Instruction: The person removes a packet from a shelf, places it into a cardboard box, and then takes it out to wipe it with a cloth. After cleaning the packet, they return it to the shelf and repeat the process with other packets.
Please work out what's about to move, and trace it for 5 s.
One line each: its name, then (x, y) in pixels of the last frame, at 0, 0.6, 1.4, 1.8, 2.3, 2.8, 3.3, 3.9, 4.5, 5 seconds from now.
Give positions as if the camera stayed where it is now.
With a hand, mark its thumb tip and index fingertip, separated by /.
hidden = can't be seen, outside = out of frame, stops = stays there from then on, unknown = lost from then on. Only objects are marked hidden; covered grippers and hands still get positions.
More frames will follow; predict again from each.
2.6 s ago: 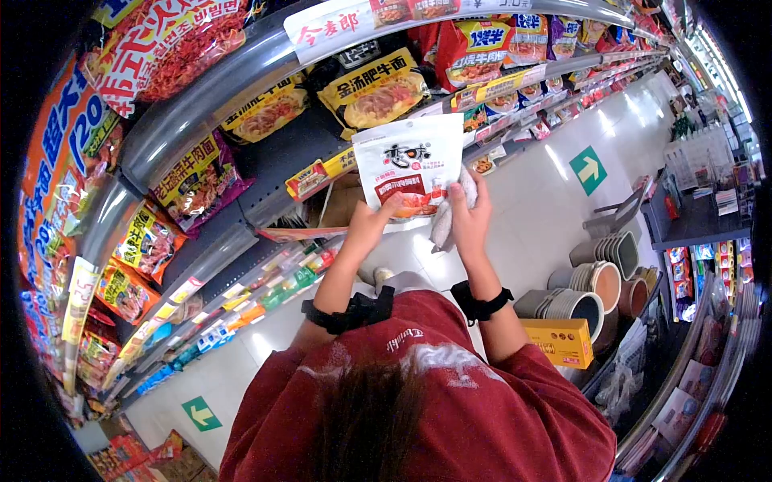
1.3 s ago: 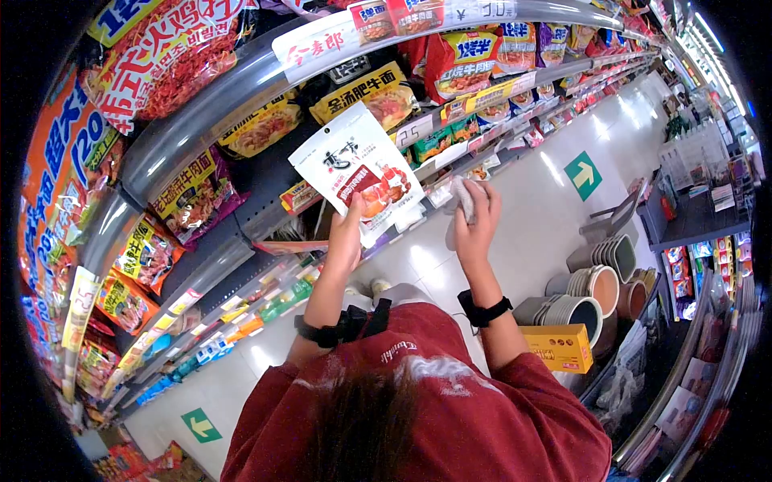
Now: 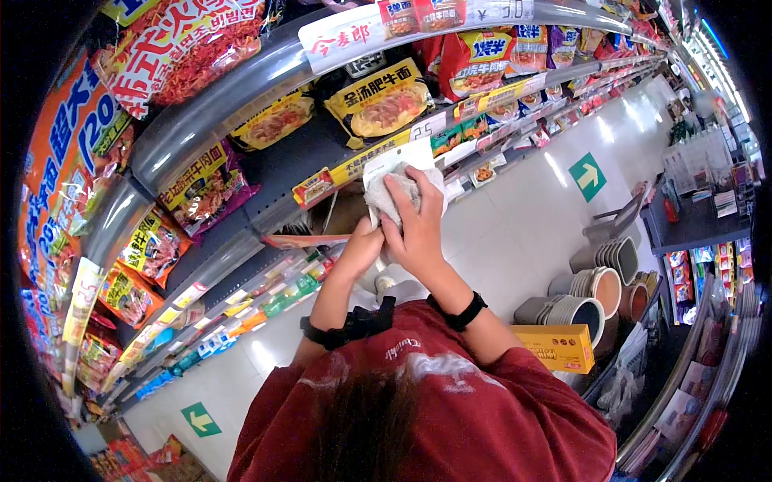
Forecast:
white and red seasoning packet: (404, 175) (398, 207) (377, 204) (430, 204) (388, 214) (378, 186) (358, 202) (388, 193) (351, 206) (383, 215)
light grey cloth: (398, 193) (428, 204) (453, 196) (402, 194) (449, 182) (369, 212) (395, 239) (379, 209) (423, 239) (426, 226)
left hand: (388, 214)/(392, 201) (372, 191)/(393, 200) (344, 183)/(364, 181) (388, 198)/(401, 193) (357, 192)/(381, 193) (338, 190)/(369, 185) (312, 189)/(350, 177) (339, 196)/(371, 183) (296, 193)/(328, 178) (332, 184)/(360, 178)
right hand: (386, 214)/(391, 177) (428, 205)/(435, 176) (451, 201)/(469, 174) (401, 210)/(400, 177) (456, 178)/(465, 154) (369, 234)/(359, 198) (389, 258)/(366, 246) (378, 229)/(370, 194) (424, 240)/(416, 213) (420, 205)/(438, 174)

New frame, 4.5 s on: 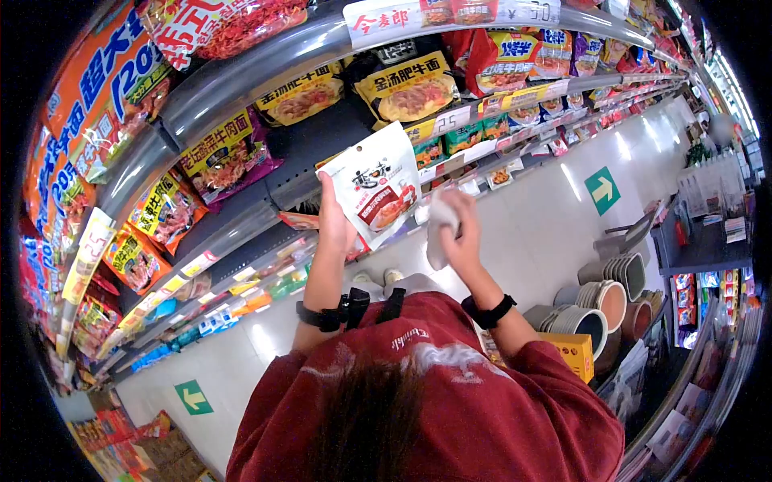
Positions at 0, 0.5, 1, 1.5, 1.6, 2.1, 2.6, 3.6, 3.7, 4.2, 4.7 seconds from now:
white and red seasoning packet: (373, 186) (403, 197) (417, 162) (423, 158) (431, 153) (450, 156) (457, 166) (439, 163) (431, 163) (441, 159) (434, 165)
light grey cloth: (440, 225) (445, 211) (453, 213) (501, 196) (471, 183) (484, 172) (506, 202) (541, 200) (520, 206) (490, 229) (517, 204)
left hand: (320, 167)/(352, 157) (357, 162)/(384, 160) (404, 173)/(405, 175) (402, 167)/(415, 173) (410, 167)/(425, 172) (426, 153)/(449, 160) (434, 153)/(455, 163) (440, 184)/(438, 173) (433, 183)/(431, 172) (441, 186)/(441, 178) (436, 187)/(437, 179)
right hand: (441, 226)/(436, 199) (441, 190)/(461, 161) (451, 195)/(469, 174) (487, 197)/(530, 179) (446, 199)/(498, 166) (472, 188)/(488, 159) (509, 195)/(529, 176) (527, 201)/(553, 185) (509, 211)/(534, 185) (457, 236)/(448, 217) (516, 214)/(520, 197)

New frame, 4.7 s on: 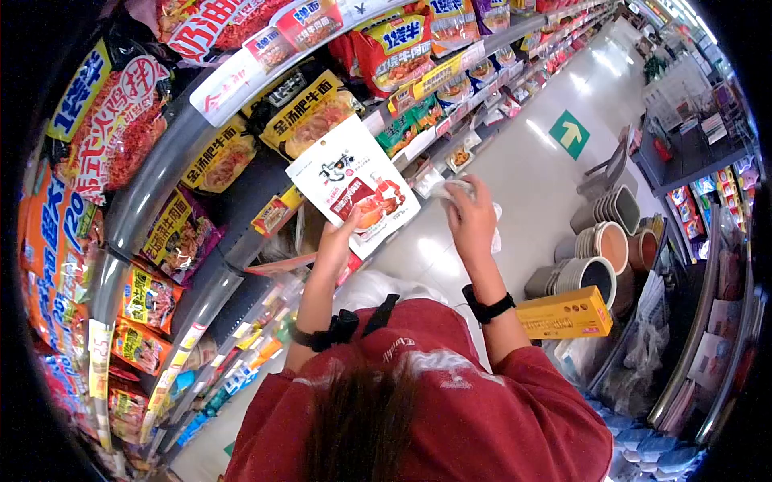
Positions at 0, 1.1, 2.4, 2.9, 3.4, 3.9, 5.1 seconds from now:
white and red seasoning packet: (353, 184) (216, 179) (225, 162) stops
white and red seasoning packet: hidden hidden hidden hidden (297, 229) (301, 222) (395, 200)
light grey cloth: (449, 193) hidden (464, 230) (462, 230) (458, 235) (459, 240) (354, 209)
left hand: (359, 207)/(362, 197) (215, 192)/(212, 186) (222, 169)/(185, 167) (235, 217)/(229, 218) (316, 246)/(292, 230) (302, 234)/(295, 227) (370, 213)/(366, 197)

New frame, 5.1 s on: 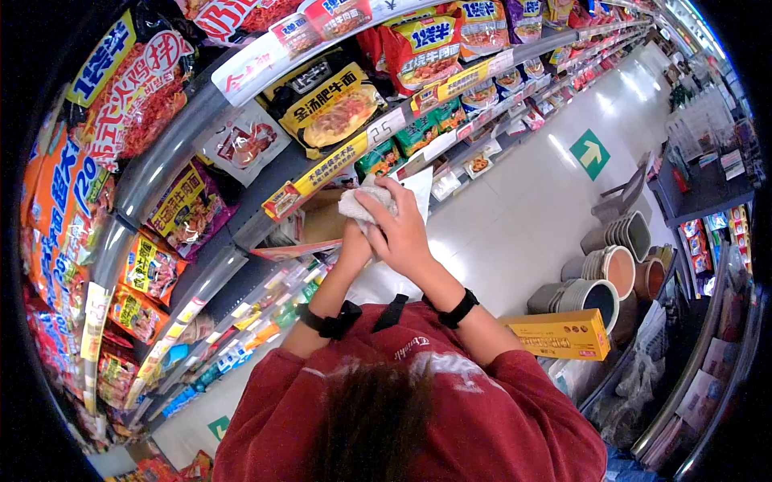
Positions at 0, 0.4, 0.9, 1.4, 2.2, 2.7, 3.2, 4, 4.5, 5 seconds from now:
white and red seasoning packet: (408, 199) (382, 210) (402, 185) (373, 206) (359, 186) (355, 196) (339, 183) (335, 189) (346, 204) (341, 185)
light grey cloth: (365, 204) (447, 172) (371, 196) (441, 200) (413, 244) (445, 205) (342, 222) (380, 242) (424, 166) (332, 205)
left hand: (381, 209)/(379, 193) (359, 199)/(361, 190) (355, 193)/(369, 184) (332, 187)/(348, 181) (339, 196)/(346, 188) (330, 202)/(351, 194) (315, 200)/(347, 191) (300, 196)/(329, 182) (315, 197)/(341, 193) (301, 193)/(338, 180)
right hand: (376, 222)/(363, 191) (451, 183)/(456, 159) (378, 216)/(365, 186) (441, 183)/(456, 158) (403, 219)/(409, 207) (441, 190)/(469, 167) (350, 249)/(336, 214) (393, 249)/(376, 233) (426, 184)/(425, 150) (337, 230)/(322, 194)

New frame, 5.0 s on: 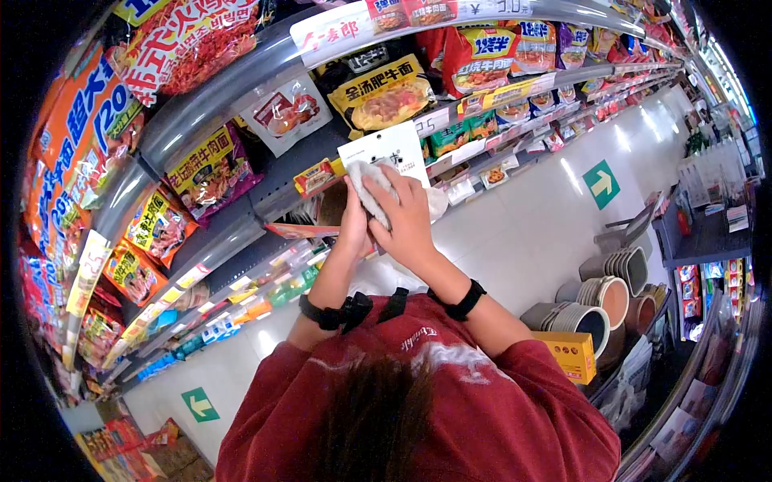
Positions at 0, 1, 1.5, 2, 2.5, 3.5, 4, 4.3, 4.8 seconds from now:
white and red seasoning packet: (386, 172) (379, 191) (358, 180) (397, 196) (413, 174) (352, 148) (336, 159) (326, 166) (278, 135)
light grey cloth: (376, 190) (416, 181) (379, 243) (424, 247) (417, 217) (364, 225) (357, 201) (350, 251) (398, 242)
left hand: (345, 172)/(380, 166) (358, 179)/(376, 177) (325, 175)/(344, 169) (368, 177)/(373, 174) (425, 211)/(398, 156) (334, 169)/(363, 137) unknown
right hand: (376, 216)/(369, 177) (419, 198)/(416, 165) (389, 255)/(374, 234) (405, 208)/(421, 182) (437, 198)/(421, 169) (370, 213)/(367, 178) (355, 199)/(355, 160) (359, 239)/(348, 210) (417, 229)/(411, 206)

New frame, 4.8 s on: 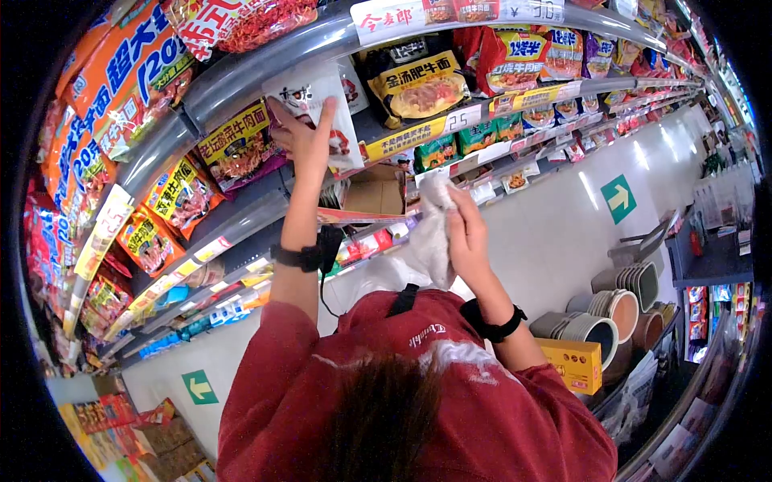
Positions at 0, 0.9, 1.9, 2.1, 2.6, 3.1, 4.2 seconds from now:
white and red seasoning packet: (316, 114) (328, 97) stops
white and red seasoning packet: hidden hidden hidden hidden (381, 187) (357, 181) (415, 184)
light grey cloth: (432, 223) (489, 240) (512, 259) (517, 263) (515, 261) (516, 264) (475, 220)
left hand: (333, 99)/(264, 100) (328, 129)/(288, 114) (341, 203)/(328, 190) (333, 202)/(317, 192) (405, 206)/(379, 173) (360, 184)/(357, 184) (396, 180)/(400, 178)
right hand: (452, 211)/(447, 189) (508, 223)/(506, 205) (530, 244)/(530, 229) (535, 248)/(536, 234) (534, 248)/(534, 234) (536, 250)/(537, 237) (488, 210)/(491, 187)

